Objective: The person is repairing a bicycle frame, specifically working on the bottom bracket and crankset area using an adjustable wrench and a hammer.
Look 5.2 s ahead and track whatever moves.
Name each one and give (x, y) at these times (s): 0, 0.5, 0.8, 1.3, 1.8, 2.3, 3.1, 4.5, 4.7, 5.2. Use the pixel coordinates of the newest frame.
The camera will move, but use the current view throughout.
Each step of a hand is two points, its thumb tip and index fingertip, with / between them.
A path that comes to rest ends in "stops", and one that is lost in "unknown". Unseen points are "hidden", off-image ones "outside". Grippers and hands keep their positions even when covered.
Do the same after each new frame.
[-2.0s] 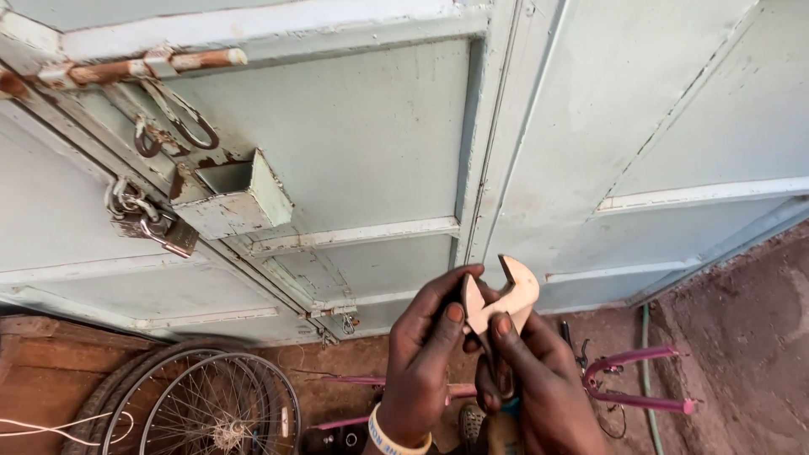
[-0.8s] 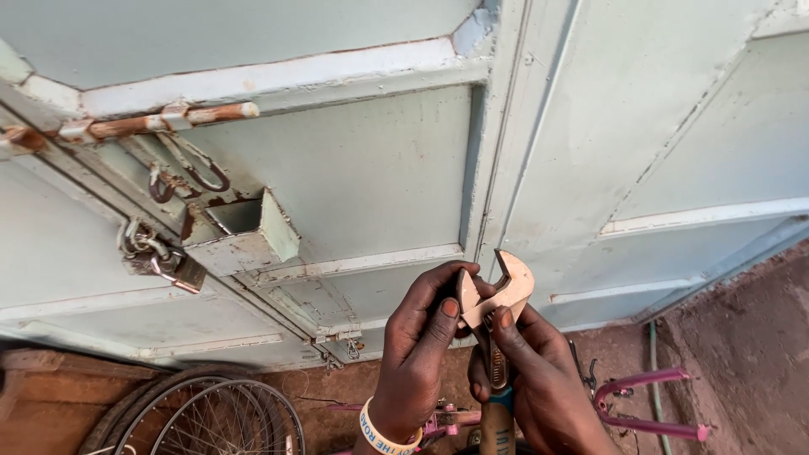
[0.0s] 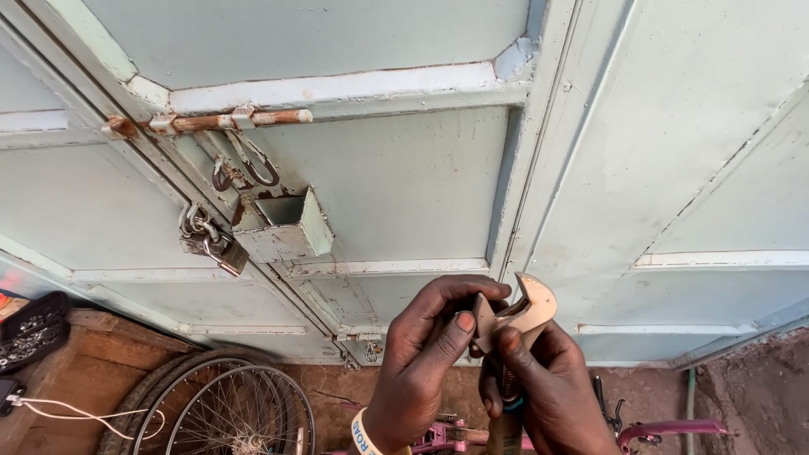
adjustable wrench: (509, 369) (509, 366) (505, 368) (500, 367) (511, 370) (491, 343) (476, 369) (504, 404) (521, 380) (547, 395)
left hand: (469, 310)/(495, 293) (474, 317)/(495, 297) (478, 323)/(493, 297) (467, 320)/(482, 298) (493, 310)/(516, 297) (479, 317)/(491, 300) (466, 340)/(481, 327) (435, 322)/(460, 323) (473, 325)/(485, 315) (526, 358)/(526, 339)
right hand: (504, 328)/(497, 340) (512, 345)/(487, 332) (509, 328)/(486, 313) (505, 332)/(479, 320) (511, 355)/(503, 366) (545, 339)/(525, 339) (508, 358)/(508, 363) (489, 386)/(474, 376) (507, 354)/(496, 339) (538, 359)/(527, 346)

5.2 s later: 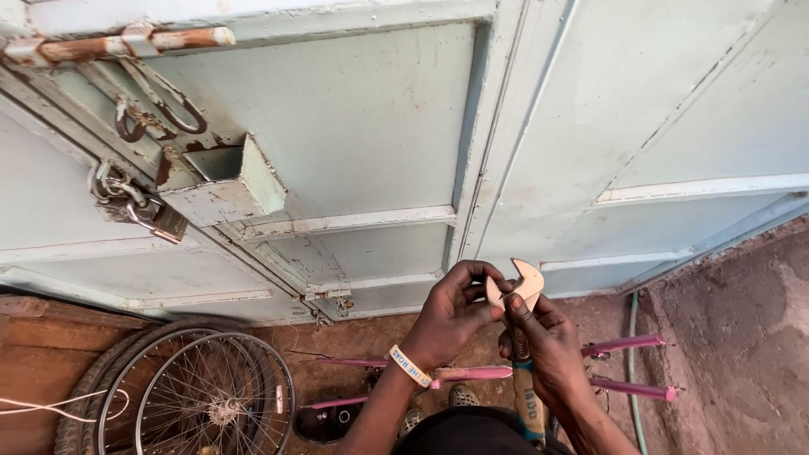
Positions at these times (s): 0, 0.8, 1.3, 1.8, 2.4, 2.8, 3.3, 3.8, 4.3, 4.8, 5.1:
adjustable wrench: (520, 336) (524, 337) (524, 336) (525, 337) (534, 341) (536, 341) (532, 341) (530, 334) (452, 326) outside outside
left hand: (498, 303)/(498, 284) (500, 302)/(508, 277) (503, 303)/(507, 276) (499, 297)/(515, 273) (511, 303)/(529, 281) (515, 295)/(530, 282) (510, 278)/(518, 280) (521, 306)/(539, 301) (445, 297)/(468, 304) (330, 427)/outside outside
right hand: (509, 302)/(498, 291) (521, 299)/(509, 286) (520, 299)/(507, 278) (529, 302)/(516, 293) (535, 300)/(523, 291) (536, 302)/(523, 292) (530, 305)/(522, 307) (515, 323)/(507, 331) (510, 368)/(506, 368) outside outside

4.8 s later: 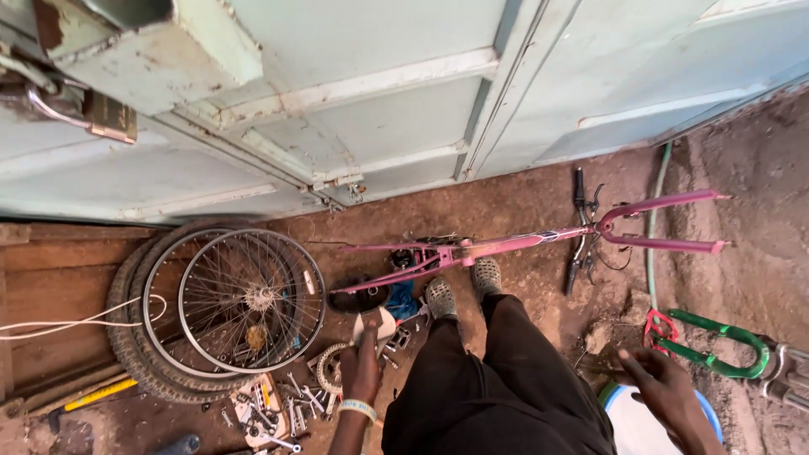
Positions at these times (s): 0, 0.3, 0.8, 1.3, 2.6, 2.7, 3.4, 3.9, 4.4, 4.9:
adjustable wrench: (368, 354) (366, 400) (378, 437) (398, 371) (375, 449) outside outside outside outside outside
claw hammer: hidden hidden (406, 316) (406, 316) outside outside outside outside outside outside
left hand: (376, 322)/(384, 350) (370, 365)/(385, 395) (384, 426)/(383, 414) (398, 364)/(399, 366) (387, 449)/(383, 438) outside/(386, 450) outside outside outside outside
right hand: (619, 351)/(618, 362) (550, 359)/(550, 355) (456, 384)/(457, 396) (423, 325)/(436, 329) outside outside outside outside outside outside

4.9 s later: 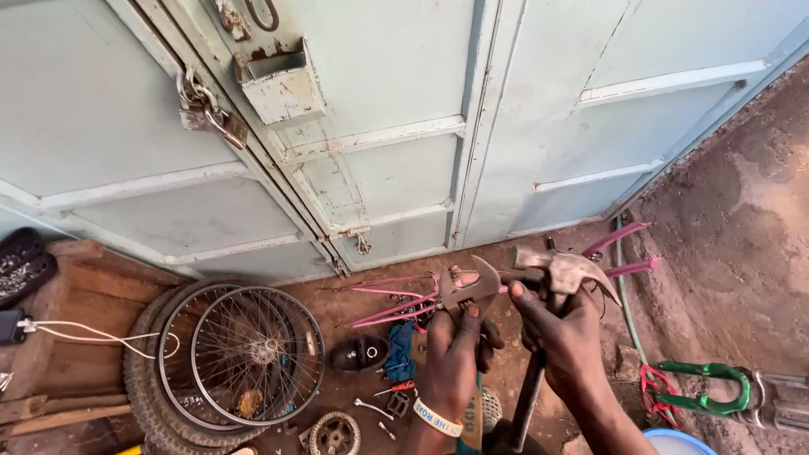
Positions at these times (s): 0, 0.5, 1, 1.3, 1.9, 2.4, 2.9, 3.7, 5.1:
adjustable wrench: (468, 322) (488, 321) (493, 321) (495, 319) (489, 316) (476, 322) (470, 335) (471, 329) (448, 356)
claw hammer: (546, 329) (543, 332) (544, 333) (548, 330) (560, 322) (557, 328) (534, 352) (553, 331) (540, 360)
left hand: (475, 304)/(489, 321) (502, 312)/(495, 291) (500, 300)/(501, 309) (516, 311)/(506, 309) (506, 306)/(498, 306) (487, 317)/(481, 314) (482, 320)/(475, 314) (475, 314)/(482, 326) (455, 341)/(450, 331)
right hand: (512, 290)/(519, 293) (515, 286)/(528, 296) (519, 286)/(544, 300) (523, 287)/(520, 287) (569, 266)/(559, 275) (543, 268)/(537, 301) (518, 284)/(519, 318) (526, 284)/(542, 310) (526, 339)/(524, 345)

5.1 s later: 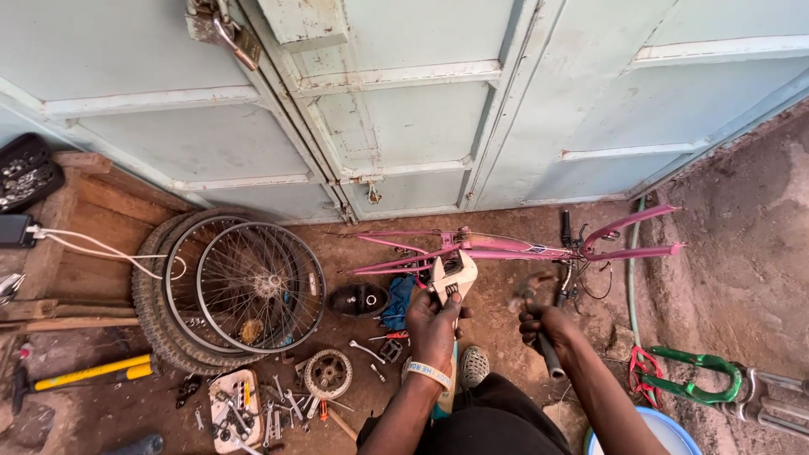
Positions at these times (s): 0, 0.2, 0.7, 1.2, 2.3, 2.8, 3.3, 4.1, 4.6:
adjustable wrench: (449, 310) (430, 321) (390, 365) (392, 384) (455, 327) (502, 291) (518, 306) (477, 287) (468, 324)
claw hammer: (538, 326) (514, 347) (477, 373) (446, 373) (434, 330) stops
pink bicycle frame: (506, 248) (506, 248) (506, 248) (506, 248) (506, 248) (506, 248) (490, 252) (477, 274) (472, 292)
left hand: (458, 297)/(455, 285) (435, 300)/(435, 291) (391, 345)/(396, 346) (393, 375)/(396, 377) (451, 325)/(453, 321) (495, 272)/(493, 269) (461, 230)/(461, 240) (454, 263)/(453, 270) (446, 283)/(448, 287)
right hand: (529, 304)/(526, 309) (507, 343)/(503, 341) (465, 356)/(468, 374) (444, 370)/(430, 347) (460, 318)/(449, 322) (505, 292)/(496, 292) (518, 292)/(509, 295) (473, 279)/(469, 281) (465, 315)/(460, 327)

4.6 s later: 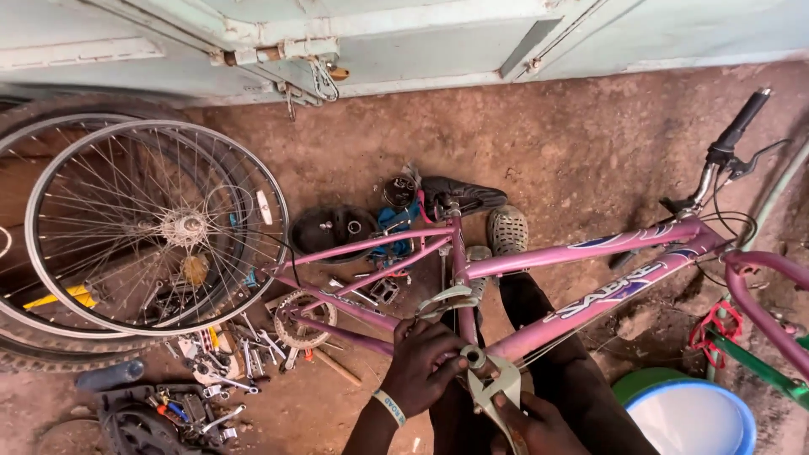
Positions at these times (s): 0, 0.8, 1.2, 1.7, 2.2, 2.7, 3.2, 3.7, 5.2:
adjustable wrench: (502, 411) (488, 407) (478, 420) (482, 419) (484, 423) (489, 421) (612, 394) outside outside
pink bicycle frame: (512, 303) (508, 305) (505, 310) (497, 311) (491, 310) (486, 309) (511, 264) (543, 296) outside
left hand: (467, 359)/(471, 356) (455, 354)/(458, 365) (450, 371)/(455, 376) (450, 373)/(449, 377) (451, 373)/(447, 379) (455, 367)/(449, 374) (510, 265)/(499, 269) (531, 287)/(523, 281) outside
right hand: (497, 395)/(486, 404) (478, 388)/(469, 405) (470, 411)/(467, 420) (475, 404)/(471, 416) (478, 408)/(479, 425) (479, 399)/(470, 419) (587, 364)/(595, 390) (536, 439)/outside outside

